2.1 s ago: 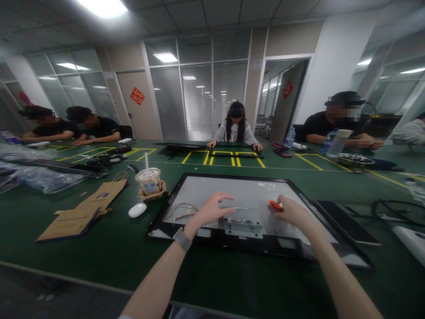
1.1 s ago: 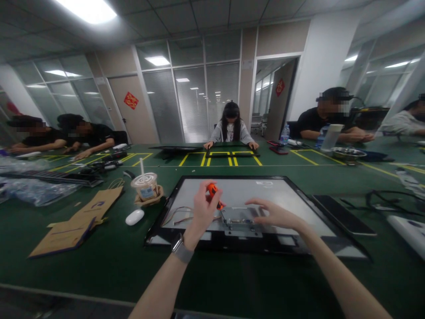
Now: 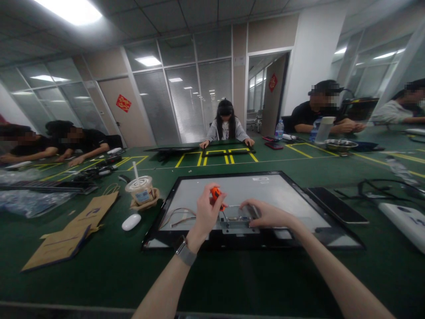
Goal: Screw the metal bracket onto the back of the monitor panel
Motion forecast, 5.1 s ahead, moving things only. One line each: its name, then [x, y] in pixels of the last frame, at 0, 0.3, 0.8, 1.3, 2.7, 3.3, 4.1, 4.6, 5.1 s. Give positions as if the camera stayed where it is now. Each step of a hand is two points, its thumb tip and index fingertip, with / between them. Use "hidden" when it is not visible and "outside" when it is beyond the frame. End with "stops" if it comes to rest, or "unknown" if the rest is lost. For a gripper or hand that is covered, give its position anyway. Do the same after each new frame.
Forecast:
left hand: [224, 193]/[220, 188] [227, 195]/[225, 190] [231, 193]/[233, 190] [230, 192]/[233, 188] [221, 191]/[226, 186] [225, 191]/[226, 187] [224, 191]/[228, 190] stops
right hand: [253, 225]/[241, 209] [252, 224]/[240, 210] [253, 225]/[239, 211] [253, 225]/[237, 210] [253, 224]/[239, 216] [248, 217]/[239, 215] [247, 204]/[242, 203] stops

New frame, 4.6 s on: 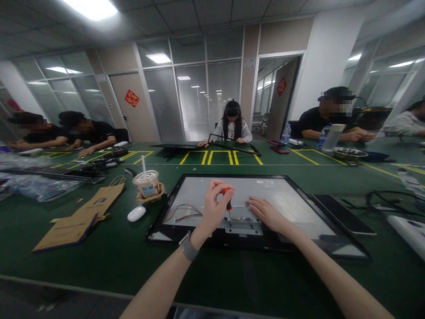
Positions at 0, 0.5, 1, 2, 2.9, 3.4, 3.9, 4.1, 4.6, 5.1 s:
left hand: [230, 189]/[234, 191] [229, 188]/[233, 191] [240, 187]/[242, 190] [227, 186]/[234, 185] [224, 184]/[233, 187] [228, 186]/[234, 189] [234, 191]/[235, 187] [229, 188]/[235, 188] stops

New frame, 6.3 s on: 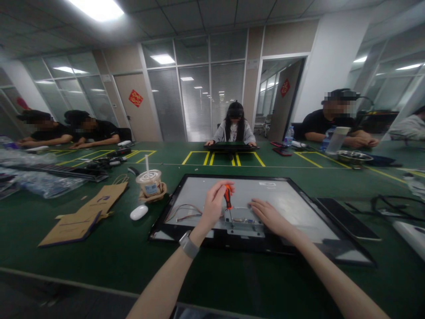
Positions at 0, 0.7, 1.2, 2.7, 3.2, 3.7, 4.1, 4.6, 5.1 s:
left hand: [226, 185]/[233, 185] [230, 187]/[234, 189] [235, 192]/[236, 186] [233, 189]/[234, 188] [232, 187]/[237, 187] [226, 184]/[233, 185] [228, 185]/[235, 186] [233, 190]/[233, 189] [236, 193]/[237, 188]

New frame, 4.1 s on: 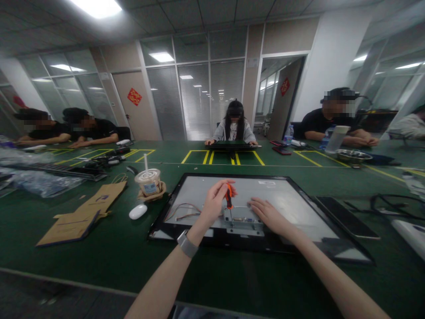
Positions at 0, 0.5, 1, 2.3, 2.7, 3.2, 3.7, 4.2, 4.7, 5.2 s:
left hand: [228, 184]/[234, 185] [232, 189]/[233, 188] [235, 192]/[236, 187] [226, 183]/[232, 184] [226, 183]/[234, 183] [235, 191]/[234, 189] [236, 193]/[237, 188] [234, 189]/[235, 187] [226, 184]/[232, 183] [225, 183]/[231, 181]

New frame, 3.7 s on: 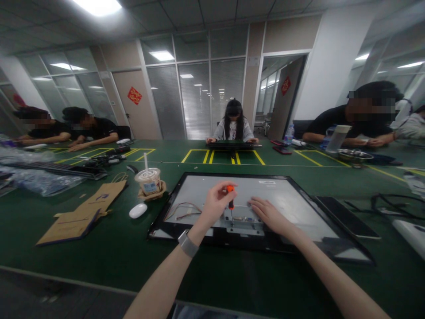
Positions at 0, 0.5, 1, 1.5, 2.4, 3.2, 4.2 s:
left hand: [237, 192]/[237, 187] [234, 189]/[236, 186] [227, 184]/[233, 183] [225, 182]/[231, 180] [236, 190]/[237, 185] [230, 185]/[237, 182] [231, 186]/[236, 184]

